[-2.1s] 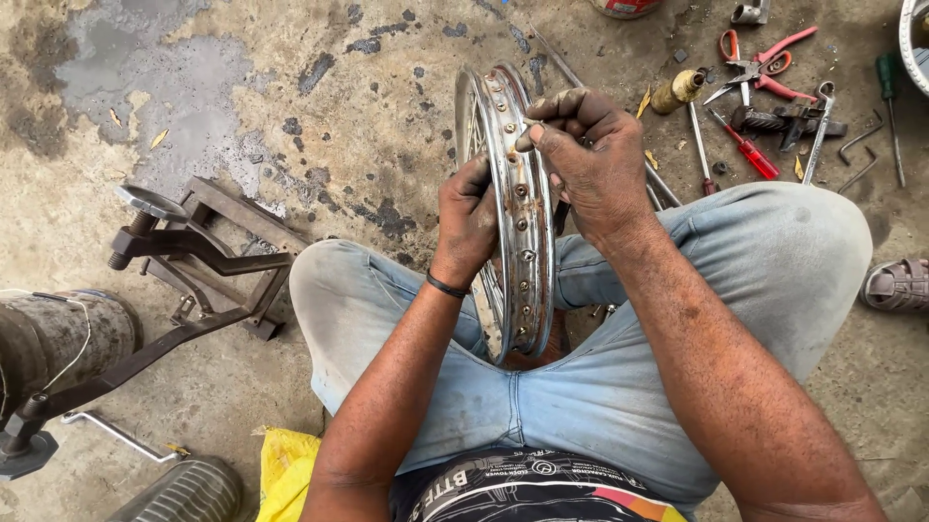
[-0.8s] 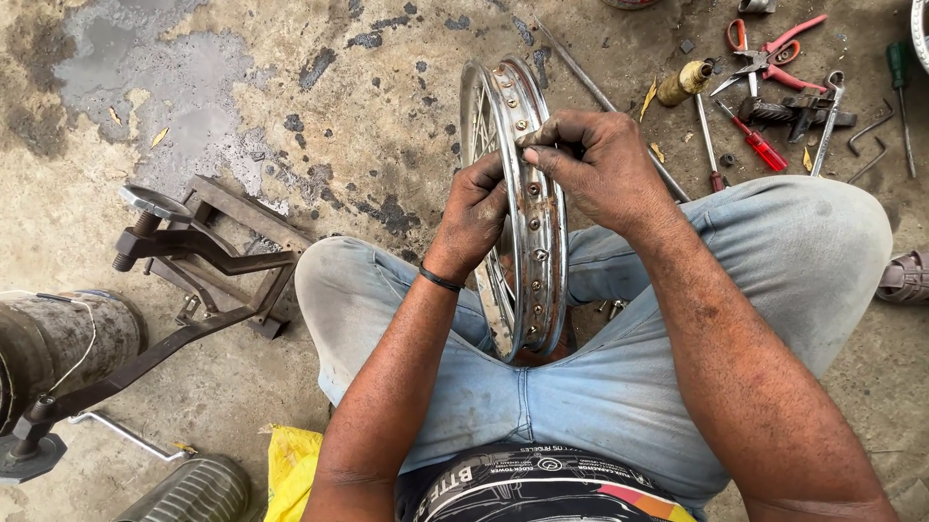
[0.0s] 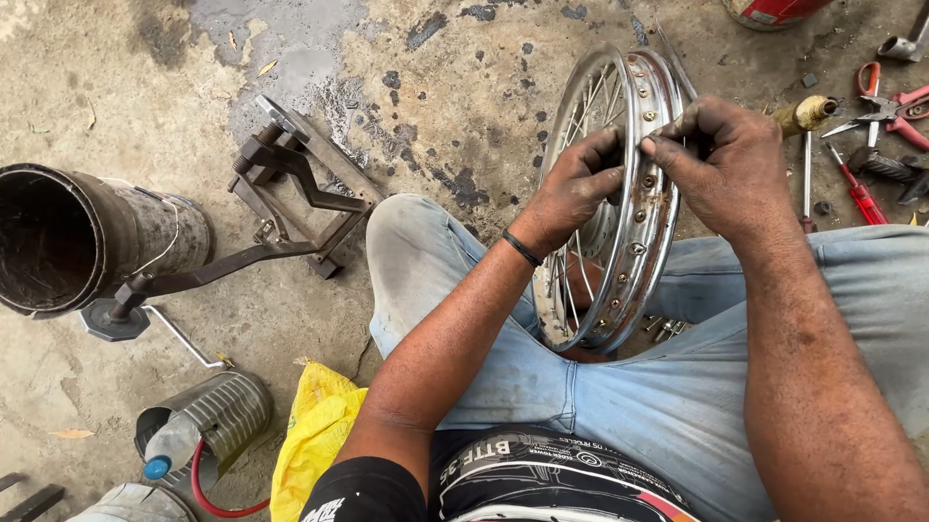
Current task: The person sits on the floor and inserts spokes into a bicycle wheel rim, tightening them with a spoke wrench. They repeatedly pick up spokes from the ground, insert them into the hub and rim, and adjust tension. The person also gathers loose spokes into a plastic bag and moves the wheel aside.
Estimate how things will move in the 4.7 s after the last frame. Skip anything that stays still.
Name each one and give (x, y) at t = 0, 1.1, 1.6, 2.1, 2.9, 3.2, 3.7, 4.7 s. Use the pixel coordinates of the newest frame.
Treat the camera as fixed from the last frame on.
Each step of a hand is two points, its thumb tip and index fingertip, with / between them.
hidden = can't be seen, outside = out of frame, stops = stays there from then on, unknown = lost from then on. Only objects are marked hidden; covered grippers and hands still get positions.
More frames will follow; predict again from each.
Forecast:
spoked metal wheel: (610, 203) (600, 207) (582, 209) (553, 174) (520, 162) (513, 159) (501, 152) (471, 137)
small flat spoke wrench: hidden (899, 375) hidden hidden (672, 387) stops
left hand: (631, 163)/(638, 147) (602, 159)/(619, 141) (583, 173)/(595, 148) (539, 177)/(540, 161) (437, 139)/(448, 150) (424, 144)/(438, 151) (408, 127)/(418, 141) (372, 113)/(388, 127)
right hand: (650, 147)/(665, 140) (673, 482)/(698, 464) (904, 424)/outside (659, 381)/(673, 382) (701, 340)/(710, 340) (697, 338)/(710, 340) (723, 342)/(754, 329) (661, 277)/(718, 297)

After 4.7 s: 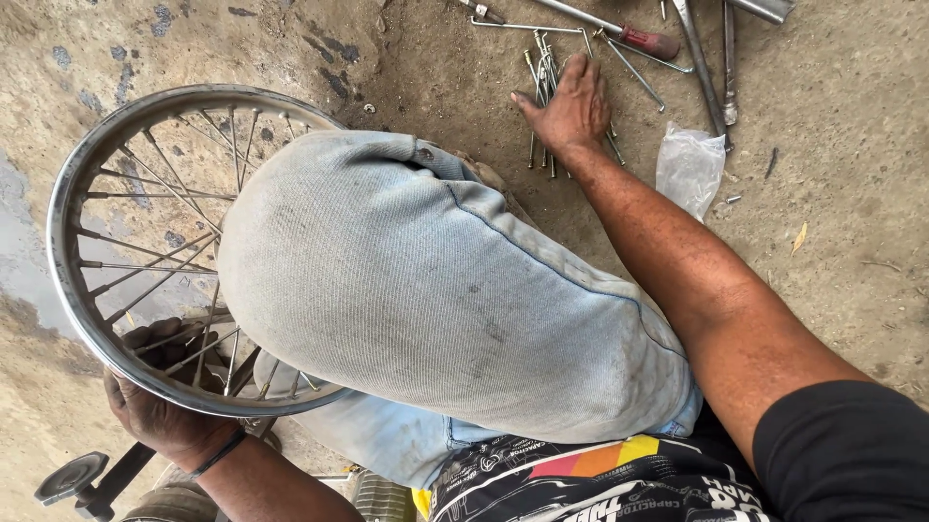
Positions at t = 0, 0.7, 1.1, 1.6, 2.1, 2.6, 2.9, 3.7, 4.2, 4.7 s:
spoked metal wheel: (215, 249) (196, 247) (202, 249) (208, 250) (214, 250) (213, 248) (209, 248) (222, 249) (223, 248) (199, 235)
clear plastic bag: (690, 170) (690, 170) (690, 170) (690, 170) (690, 170) (690, 170) (690, 170) (690, 170) (680, 229) (599, 250)
bundle of steel spokes: (549, 90) (567, 105) (562, 71) (569, 98) (577, 104) (577, 104) (571, 89) (560, 81) (639, 70) (642, 63)
left hand: (111, 371)/(149, 340) (108, 374)/(146, 338) (103, 377)/(145, 338) (110, 374)/(148, 339) (111, 375)/(147, 342) (109, 375)/(151, 342) (106, 373)/(144, 338) (113, 370)/(145, 337) (131, 391)/(141, 369) (179, 335)/(136, 348)
right hand: (517, 99)/(588, 47) (568, 79)/(589, 47) (548, 104)/(555, 91) (572, 109)/(596, 84) (645, 68)/(642, 35) (622, 74)/(644, 34) (559, 139)/(578, 122) (558, 117)/(584, 86) (622, 110)/(652, 64) (686, 176)/(698, 158)

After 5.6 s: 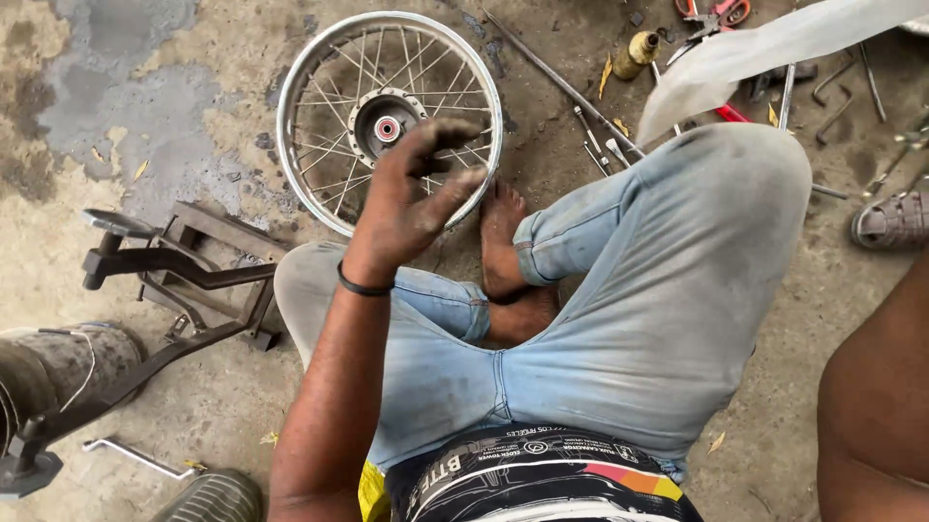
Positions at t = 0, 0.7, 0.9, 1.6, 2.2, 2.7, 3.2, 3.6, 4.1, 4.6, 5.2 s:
clear plastic bag: (755, 55) (462, 81) (460, 82) (474, 323) (402, 262) (308, 144) (258, 132) (231, 100) (219, 95) (211, 97) (227, 115)
bundle of steel spokes: (897, 162) (685, 25) (650, 44) (647, 33) (640, 61) (506, 126) (476, 146) (452, 161) (468, 151) (484, 155) (469, 168)
left hand: (467, 181)/(460, 139) (428, 167)/(435, 122) (414, 152)/(425, 106) (517, 276)/(531, 251) (483, 221)/(478, 204) (390, 140)/(389, 111) (397, 153)/(401, 105) (317, 135)/(352, 91) (422, 161)/(400, 114) (434, 149)/(423, 136) (450, 144)/(439, 157)
right hand: (819, 42)/(827, 23) (634, 17)/(627, 35) (646, 14)/(622, 53) (588, 69)/(599, 62) (584, 83)/(597, 74) (485, 184)/(494, 138) (486, 199)/(480, 143) (483, 207)/(471, 161) (493, 195)/(481, 151) (484, 187)/(475, 162) (505, 198)/(485, 145)

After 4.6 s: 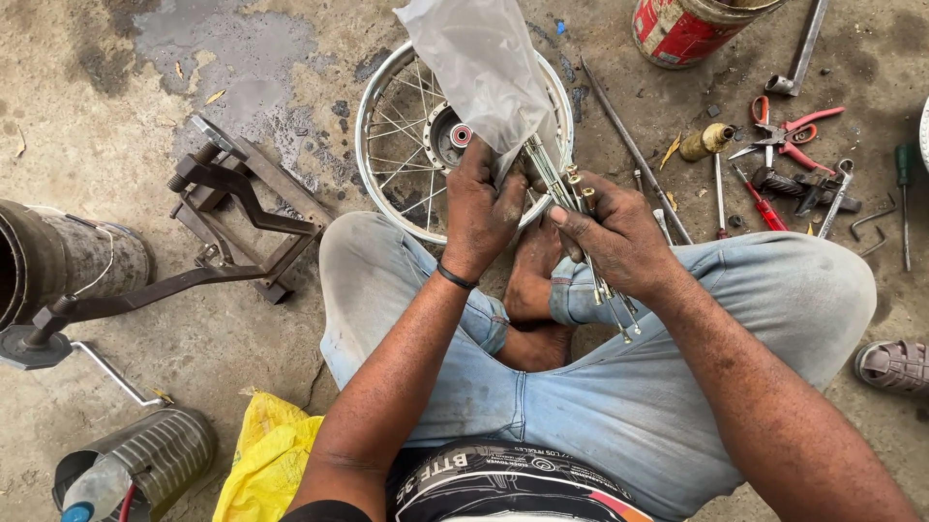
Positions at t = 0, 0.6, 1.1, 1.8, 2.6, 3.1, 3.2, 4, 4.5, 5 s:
clear plastic bag: (476, 70) (483, 92) (495, 121) (430, 162) (488, 188) (463, 181) (458, 183) (528, 226) outside (517, 112)
bundle of steel spokes: (559, 188) (540, 196) (533, 195) (487, 208) (523, 208) (496, 172) (501, 179) (543, 222) hidden hidden
few spokes with brass nipples: hidden hidden hidden (521, 254) (542, 215) (520, 265) (542, 222) (600, 192) outside (612, 63)
left hand: (517, 169)/(511, 154) (536, 169)/(517, 177) (533, 194)/(534, 198) (469, 172)/(473, 170) (519, 206)/(530, 202) (491, 177)/(499, 175) (495, 179)/(510, 186) (485, 190)/(504, 232) (592, 41)/(585, 14) (509, 136)/(512, 98)
right hand: (554, 217)/(550, 192) (565, 233)/(563, 179) (548, 238)/(554, 180) (510, 271)/(532, 223) (530, 281)/(545, 203) (531, 276)/(526, 247) (546, 238)/(547, 222) (572, 226)/(580, 208) (671, 3)/outside (614, 52)/(594, 49)

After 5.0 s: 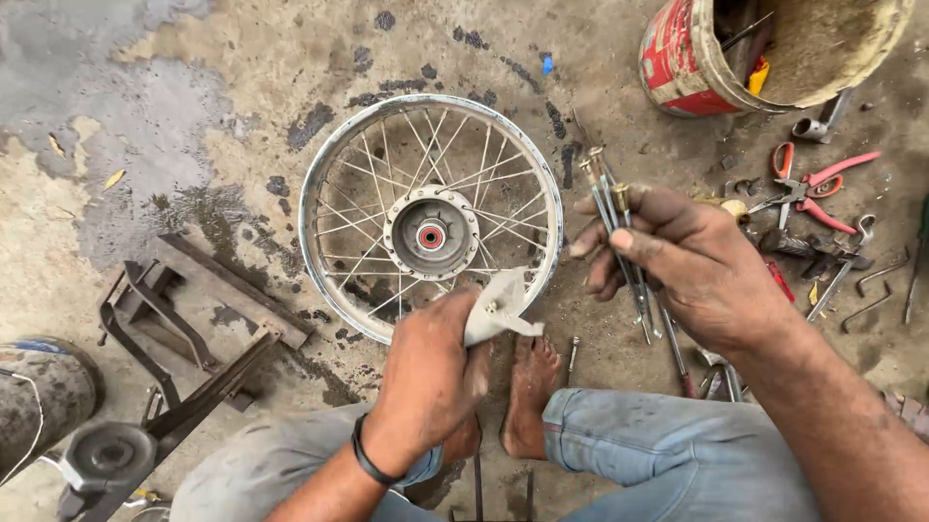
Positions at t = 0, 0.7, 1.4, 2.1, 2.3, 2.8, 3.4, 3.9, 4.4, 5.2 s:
clear plastic bag: (498, 307) (494, 448) outside outside outside outside outside outside outside outside
few spokes with brass nipples: (621, 239) (731, 462) hidden outside outside outside outside outside outside outside
left hand: (488, 339)/(490, 290) (512, 452)/(493, 415) outside outside outside outside outside outside outside outside
right hand: (626, 230)/(598, 209) (735, 434)/(722, 403) unknown

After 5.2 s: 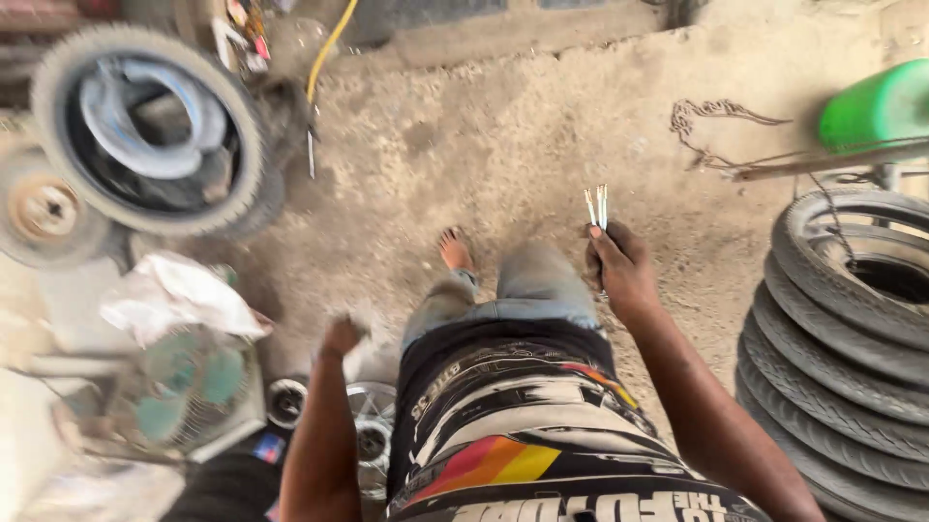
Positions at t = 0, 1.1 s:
clear plastic bag: (353, 322) outside
few spokes with brass nipples: (598, 212) outside
left hand: (379, 312)/(372, 311) outside
right hand: (596, 231)/(585, 237) outside

